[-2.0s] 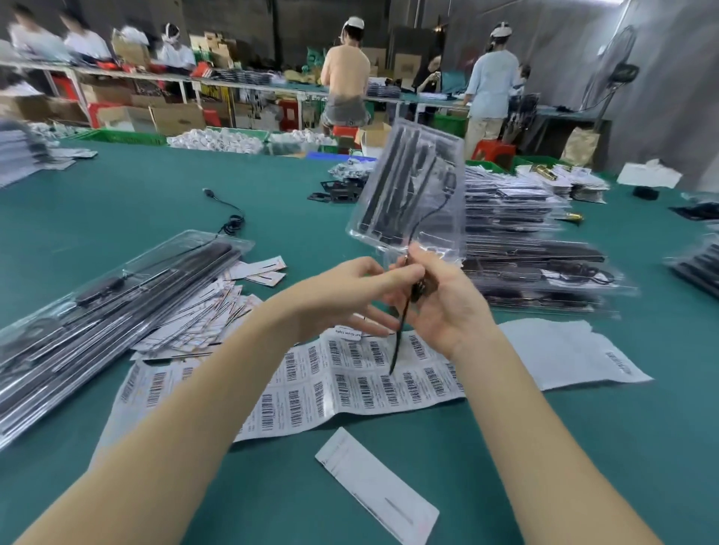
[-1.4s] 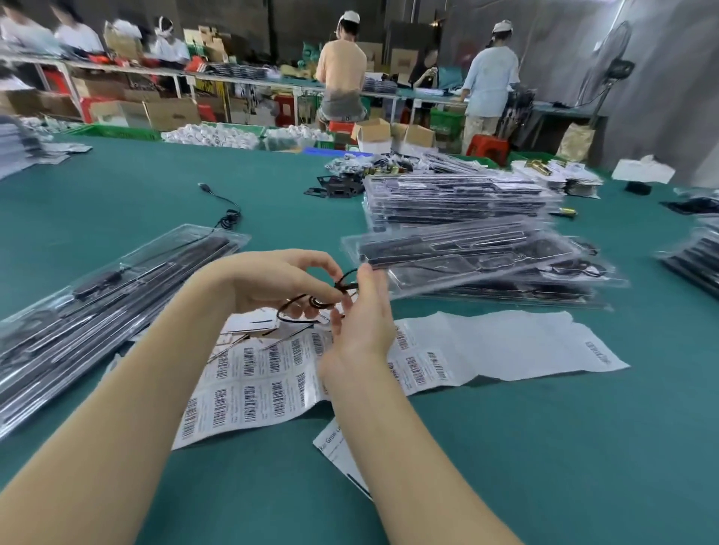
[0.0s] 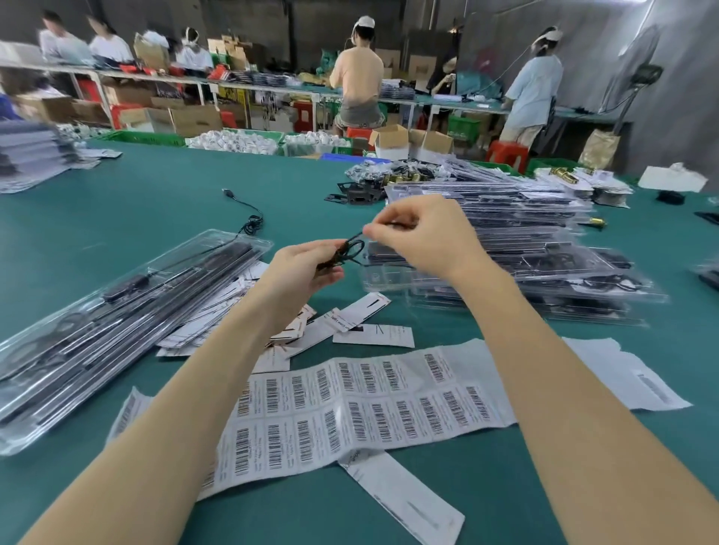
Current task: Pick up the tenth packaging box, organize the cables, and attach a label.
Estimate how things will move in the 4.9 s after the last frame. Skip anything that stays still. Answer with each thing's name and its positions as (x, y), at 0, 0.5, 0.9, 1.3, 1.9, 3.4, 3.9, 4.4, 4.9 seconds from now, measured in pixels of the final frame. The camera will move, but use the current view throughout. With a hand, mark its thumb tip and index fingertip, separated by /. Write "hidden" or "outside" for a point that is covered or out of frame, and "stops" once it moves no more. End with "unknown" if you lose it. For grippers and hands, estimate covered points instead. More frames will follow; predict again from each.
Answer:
black USB cable: (344, 252) (345, 247) (345, 252) (330, 259) (339, 259) (346, 263) (334, 271) (345, 286) (342, 279)
left hand: (334, 248)/(347, 245) (333, 243)/(336, 234) (344, 254)/(336, 251) (354, 257)/(355, 255) (336, 253)/(342, 243) (357, 261)/(352, 247) (349, 269)/(348, 260) (351, 284)/(348, 277) (361, 283)/(357, 277)
right hand: (364, 226)/(371, 235) (370, 239)/(364, 242) (386, 280)/(381, 291) (309, 220)/(317, 234) (351, 273)/(360, 248) (358, 259)/(359, 249) (364, 302)/(381, 294) (368, 291)/(375, 292) (366, 277)/(375, 277)

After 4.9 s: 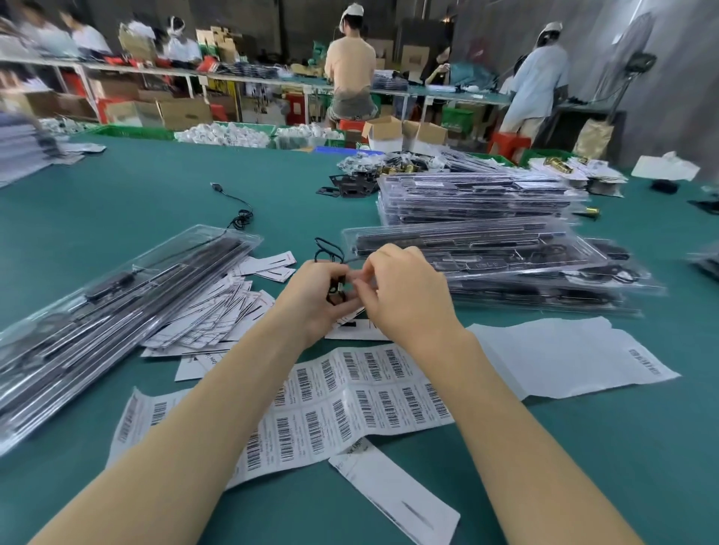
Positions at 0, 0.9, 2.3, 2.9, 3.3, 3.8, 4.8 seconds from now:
clear plastic clamshell package with black rods: (474, 248) (474, 248) (474, 248) (474, 248) (471, 249) (466, 252) (457, 302)
black USB cable: (334, 273) (332, 254) (325, 261) (341, 262) (351, 264) (365, 277) (382, 323)
left hand: (353, 277)/(349, 271) (361, 282)/(351, 266) (316, 267)/(330, 256) (317, 259)/(338, 252) (333, 263)/(352, 251) (361, 278)/(370, 277) (383, 330)/(396, 308)
right hand: (358, 271)/(367, 270) (356, 264)/(364, 262) (377, 248)/(374, 254) (375, 248)/(372, 255) (373, 247)/(370, 254) (363, 246)/(359, 251) (425, 326)/(412, 281)

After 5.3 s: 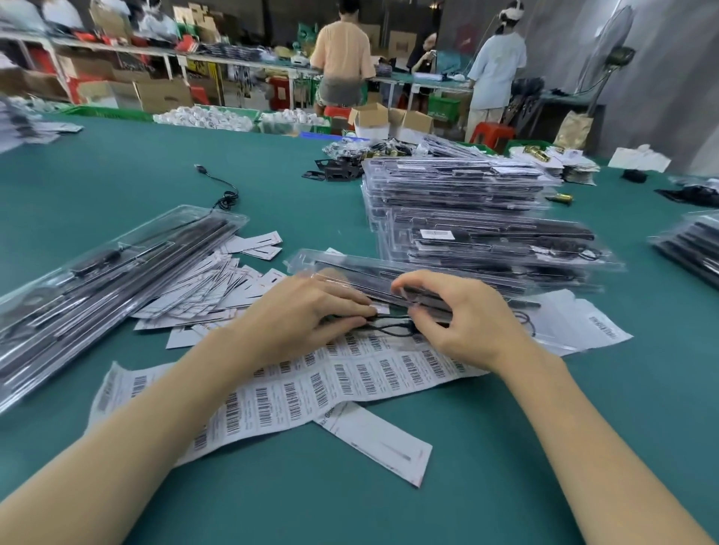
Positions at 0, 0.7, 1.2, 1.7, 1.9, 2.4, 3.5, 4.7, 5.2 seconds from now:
black USB cable: (380, 323) (363, 316) (357, 315) (336, 312) (336, 315) (337, 316) (358, 312) (329, 330) hidden
left hand: (366, 317)/(381, 307) (343, 319)/(365, 312) (334, 317)/(355, 304) (335, 315)/(337, 283) (335, 317)/(357, 294) (333, 317)/(356, 297) (354, 316)/(352, 318) (350, 327)/(356, 326) (330, 319)/(320, 327)
right hand: (411, 312)/(396, 282) (410, 317)/(419, 308) (389, 336)/(380, 307) (350, 328)/(344, 276) (354, 324)/(342, 295) (342, 337)/(337, 297) (351, 352)/(366, 307) (346, 302)/(362, 312) (255, 292)/(248, 271)

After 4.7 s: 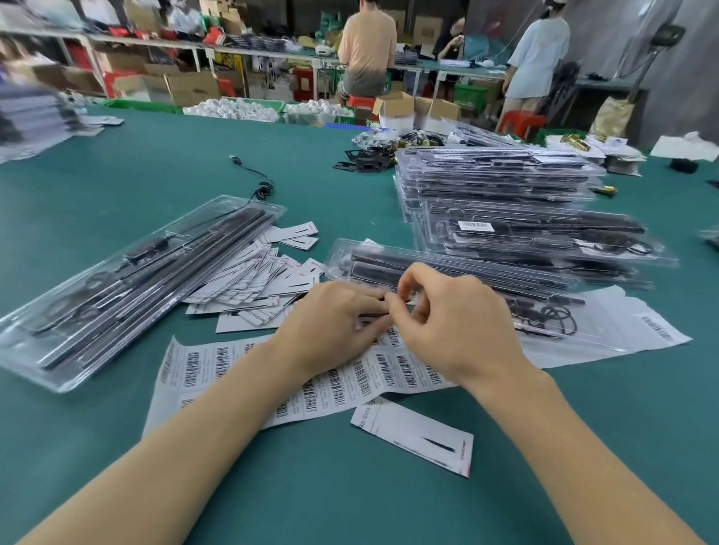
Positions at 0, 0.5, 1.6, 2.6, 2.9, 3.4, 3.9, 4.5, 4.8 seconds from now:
black USB cable: (371, 319) hidden (374, 314) (369, 316) (384, 312) (400, 308) (400, 307) (401, 301) (404, 303)
white printed paper card: hidden hidden (293, 211) (372, 304) (377, 288) (393, 287) (400, 288) stops
left hand: (392, 317)/(397, 316) (373, 308)/(359, 317) (389, 312)/(384, 323) (398, 318)/(394, 330) (396, 324)/(402, 314) (391, 310)/(408, 300) (384, 311)/(397, 302) stops
right hand: (391, 292)/(405, 303) (296, 281)/(289, 260) (327, 225)/(323, 215) (408, 320)/(401, 315) (415, 298)/(410, 296) (409, 298)/(416, 288) (416, 319)/(425, 318) (406, 336)/(424, 293) (396, 326)/(425, 287)

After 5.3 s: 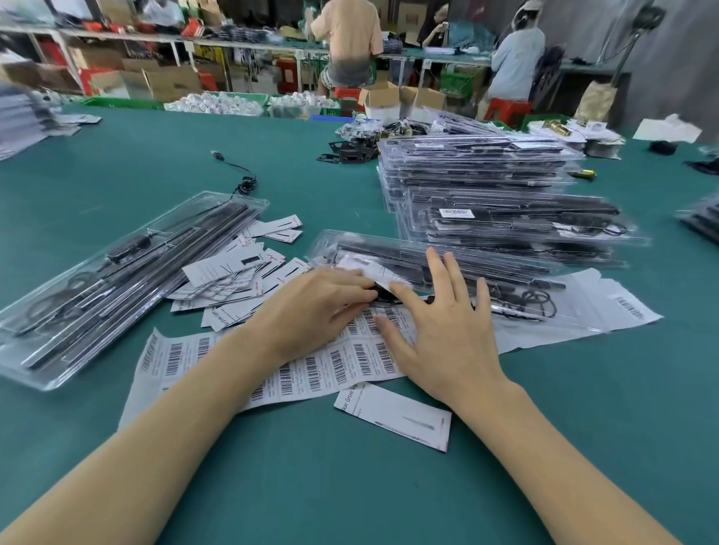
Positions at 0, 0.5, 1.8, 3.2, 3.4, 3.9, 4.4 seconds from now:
black USB cable: (384, 293) (386, 295) (384, 299) (363, 300) (353, 299) (351, 297) (359, 292)
white printed paper card: (375, 273) (377, 277) (364, 281) (354, 285) (355, 284) (358, 281) (361, 278)
left hand: (365, 304)/(377, 292) (364, 305)/(377, 290) (337, 305)/(384, 296) (323, 262)/(313, 273) (333, 303)/(318, 260) (330, 291)/(320, 268) (328, 283)/(325, 279)
right hand: (382, 313)/(393, 283) (386, 313)/(399, 273) (383, 305)/(377, 283) (375, 301)/(372, 285) (377, 296)/(377, 284) (375, 297)/(373, 287) (382, 286)/(378, 278)

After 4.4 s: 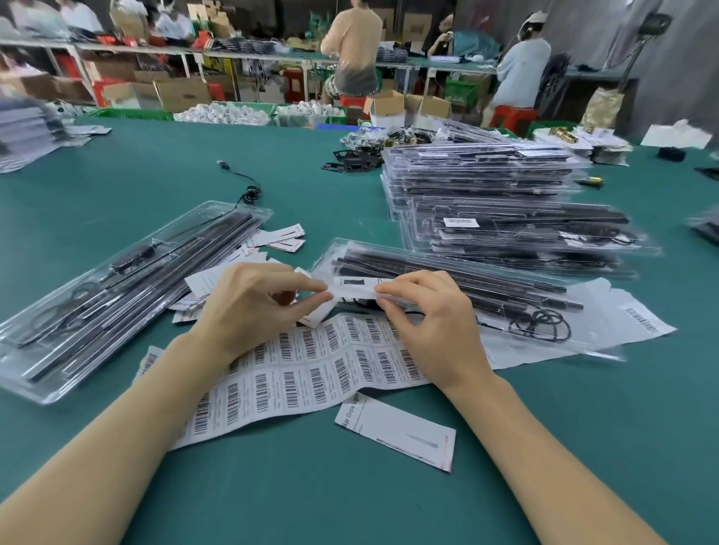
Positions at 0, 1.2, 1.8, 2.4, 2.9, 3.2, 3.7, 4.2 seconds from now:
clear plastic clamshell package with black rods: (461, 296) (464, 291) (464, 289) (464, 287) (456, 292) (406, 275) (402, 279) (415, 282)
black USB cable: (362, 303) (351, 290) (342, 286) hidden hidden hidden hidden hidden
white printed paper card: (364, 289) (369, 291) (367, 290) (368, 285) (360, 285) (326, 268) (333, 276) (346, 280)
left hand: (330, 294)/(328, 290) (326, 276)/(320, 282) (325, 286)/(326, 274) (334, 281)/(337, 274) (330, 273)/(330, 272) (288, 247)/(296, 250) (304, 263)/(302, 257) (314, 269)/(315, 265)
right hand: (385, 298)/(380, 289) (379, 308)/(368, 293) (377, 306)/(371, 293) (396, 304)/(385, 274) (374, 314)/(374, 278) (402, 311)/(416, 281) (412, 307)/(415, 289) (425, 311)/(428, 298)

